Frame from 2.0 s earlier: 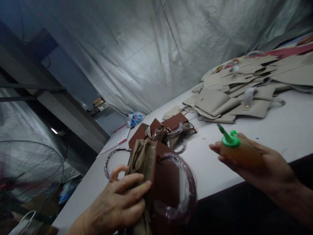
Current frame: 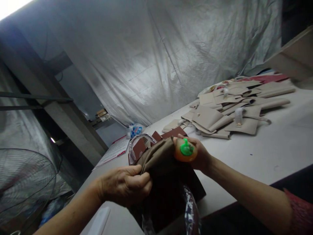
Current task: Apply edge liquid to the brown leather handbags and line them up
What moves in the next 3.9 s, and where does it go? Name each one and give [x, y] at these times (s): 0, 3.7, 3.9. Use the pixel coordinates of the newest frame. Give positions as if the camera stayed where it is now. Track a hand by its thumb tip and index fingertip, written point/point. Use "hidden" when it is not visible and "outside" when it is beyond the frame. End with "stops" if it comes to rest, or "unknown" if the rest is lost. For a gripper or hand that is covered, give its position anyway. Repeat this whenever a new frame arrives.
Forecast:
brown leather handbag with olive lining: [169, 183] [156, 199] [155, 198]
squeeze bottle with green nozzle: [186, 150] [167, 176] [177, 177]
left hand: [139, 185]/[147, 188] [162, 176]/[159, 169] [154, 169]/[151, 175]
right hand: [176, 138]/[173, 144] [165, 156]/[159, 163] [175, 156]/[167, 164]

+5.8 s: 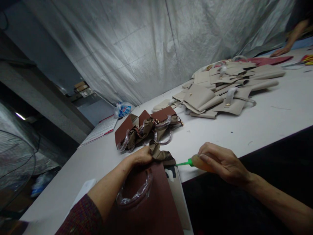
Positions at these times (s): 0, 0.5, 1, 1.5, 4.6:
brown leather handbag with olive lining: [147, 199] [147, 202] [148, 204] [149, 206] [154, 164]
squeeze bottle with green nozzle: [204, 163] [207, 170] [211, 179] [216, 199] [221, 166]
right hand: [201, 158]/[203, 163] [206, 163]/[206, 169] [212, 172]/[210, 178] [218, 189]/[218, 196] [219, 163]/[218, 164]

